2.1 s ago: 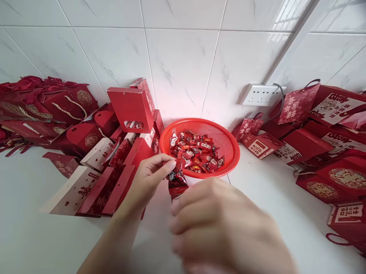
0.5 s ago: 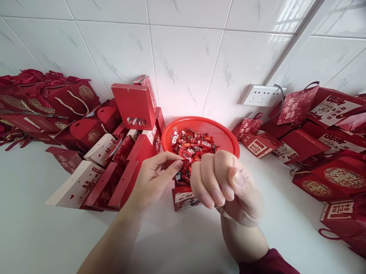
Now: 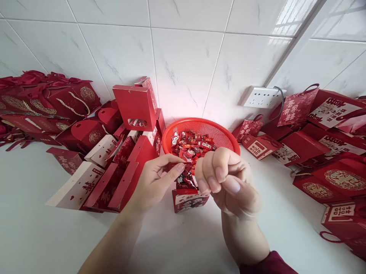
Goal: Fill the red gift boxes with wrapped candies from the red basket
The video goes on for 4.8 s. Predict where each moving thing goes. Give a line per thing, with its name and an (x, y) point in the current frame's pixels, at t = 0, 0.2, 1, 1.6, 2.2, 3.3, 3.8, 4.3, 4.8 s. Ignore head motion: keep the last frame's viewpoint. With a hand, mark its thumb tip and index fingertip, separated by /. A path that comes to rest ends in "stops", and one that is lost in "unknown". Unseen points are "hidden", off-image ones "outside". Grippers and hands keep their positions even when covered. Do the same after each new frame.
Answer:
red and cream gift box with cartoon bride and groom: (190, 199) (190, 199) (190, 199) (190, 199) (190, 199) (190, 199) (190, 199) (190, 199) (202, 192)
dark red wrapped candy with black and white print: (186, 177) (186, 178) (174, 191) (186, 214) (188, 209) (180, 171) (185, 165) (209, 143) (219, 139)
left hand: (186, 164)/(188, 165) (187, 164)/(189, 166) (173, 177)/(183, 163) (186, 207)/(203, 188) (193, 208)/(212, 192) (179, 162)/(184, 159) (185, 160)/(186, 151) (178, 169)/(182, 162) (201, 203)/(202, 183)
right hand: (223, 179)/(222, 185) (222, 178)/(223, 186) (207, 178)/(203, 171) (215, 197)/(210, 187) (233, 198)/(225, 194) (180, 184)/(177, 173) (188, 169)/(186, 169) (212, 145)/(211, 146) (217, 148)/(217, 141)

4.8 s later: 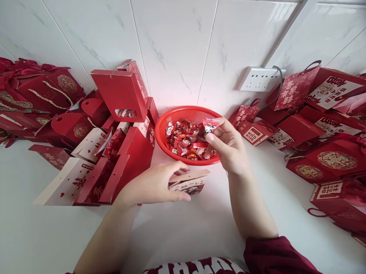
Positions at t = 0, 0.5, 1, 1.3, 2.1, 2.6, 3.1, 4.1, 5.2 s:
red and cream gift box with cartoon bride and groom: (189, 183) (191, 190) (188, 195) (188, 187) (195, 186) (194, 189) (190, 179) (186, 185) (186, 182)
dark red wrapped candy with black and white print: (210, 126) (189, 174) (189, 190) hidden hidden hidden hidden hidden hidden
left hand: (193, 193)/(194, 173) (188, 189)/(197, 170) (186, 205)/(196, 182) (186, 194)/(189, 175) (193, 176)/(198, 170) (189, 182)/(191, 186) (179, 170)/(189, 172) (179, 171)/(184, 177) (181, 152)/(182, 155)
right hand: (207, 136)/(208, 128) (198, 180)/(189, 177) (199, 191)/(187, 187) (211, 162)/(205, 161) (223, 150)/(219, 150) (210, 155)/(212, 165) (200, 154)/(200, 160) (191, 147)/(192, 146) (194, 145)/(186, 146)

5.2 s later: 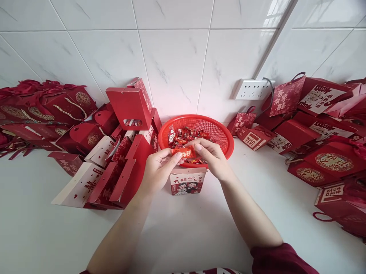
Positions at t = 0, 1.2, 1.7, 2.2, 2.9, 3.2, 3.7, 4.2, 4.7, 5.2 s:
red and cream gift box with cartoon bride and groom: (187, 181) (187, 181) (188, 179) (188, 180) (188, 183) (188, 184) (190, 189) (181, 171) (114, 120) (113, 127)
orange-red wrapped candy: (184, 153) (195, 149) (199, 165) (194, 165) hidden hidden hidden hidden hidden hidden
left hand: (182, 154)/(183, 157) (188, 168)/(190, 160) (186, 165)/(189, 164) (186, 177)/(190, 159) (183, 177)/(191, 175) (185, 175)/(184, 182) (179, 177)/(167, 185) (124, 154)/(129, 145) (91, 159)/(97, 157) unknown
right hand: (194, 148)/(187, 149) (195, 153)/(195, 147) (200, 170)/(193, 167) (197, 168)/(190, 166) (192, 170)/(197, 180) (193, 173)/(201, 184) (201, 172)/(208, 180) (202, 152)/(199, 161) (127, 104)/(141, 120) (123, 128)/(127, 122)

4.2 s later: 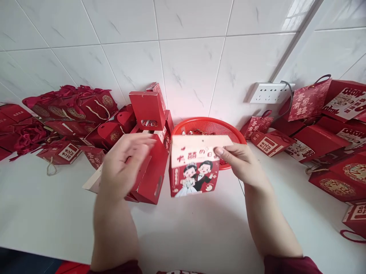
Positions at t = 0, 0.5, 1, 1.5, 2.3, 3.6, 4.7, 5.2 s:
red and cream gift box with cartoon bride and groom: (196, 165) (138, 118) (134, 125) (136, 123) (137, 119) stops
red gift box with rounded flaps and cord handle: (271, 143) (271, 143) (271, 143) (271, 143) (271, 143) (271, 141) (227, 169) (232, 181)
left hand: (147, 146)/(151, 140) (119, 150)/(123, 150) unknown
right hand: (216, 150)/(213, 159) (150, 105)/(160, 119) (143, 126)/(146, 121) (146, 131)/(153, 119) (169, 138)/(171, 129) (270, 139)/(294, 136) (227, 141)/(221, 152) (230, 144)/(222, 158)

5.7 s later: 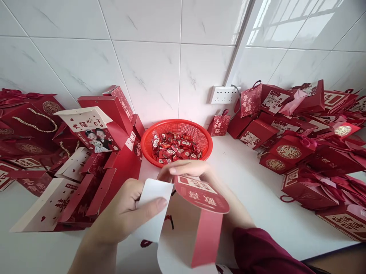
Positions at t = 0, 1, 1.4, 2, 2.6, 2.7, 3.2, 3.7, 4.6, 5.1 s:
red gift box with rounded flaps and cord handle: (186, 217) (173, 174) (170, 169) (177, 164) (172, 183) (173, 188) (175, 195) (168, 199) stops
left hand: (167, 202)/(159, 216) (144, 172)/(138, 196) (135, 170)/(132, 192) (153, 161)/(144, 151) (149, 164)/(140, 181) (154, 167)/(149, 182) (164, 177)/(160, 185) (160, 182)/(162, 186) (166, 188)/(170, 180) (165, 186)/(173, 183)
right hand: (168, 173)/(167, 177) (194, 155)/(197, 146) (195, 146)/(198, 156) (210, 141)/(207, 154) (190, 151)/(198, 163) (187, 155)/(200, 165) (193, 164)/(192, 168) (182, 157)/(179, 158) (173, 167)/(158, 154) (170, 166)/(159, 154)

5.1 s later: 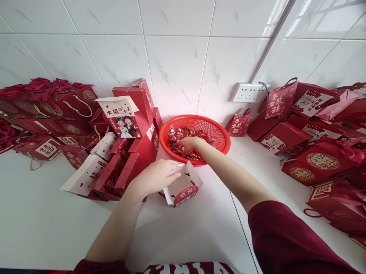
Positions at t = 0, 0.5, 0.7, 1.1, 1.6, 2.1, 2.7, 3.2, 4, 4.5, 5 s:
red wrapped candy with round white label: hidden hidden hidden (184, 142) (178, 154) (181, 155) (182, 154) (186, 167) (178, 182) stops
left hand: (182, 173)/(188, 171) (183, 173)/(187, 172) (183, 173)/(187, 171) (179, 153)/(177, 153) (175, 145)/(174, 149) (174, 143)/(176, 152) (175, 146)/(177, 151) (175, 155)/(179, 158) (178, 166)/(182, 157) stops
right hand: (184, 157)/(174, 145) (188, 152)/(175, 144) (187, 151)/(176, 141) (184, 139)/(184, 138) (183, 155)/(185, 156) (186, 158)/(188, 157) (189, 155)/(189, 155) (192, 157)/(186, 163) (189, 154)/(190, 154) (188, 150)/(189, 148) (179, 157)/(188, 159)

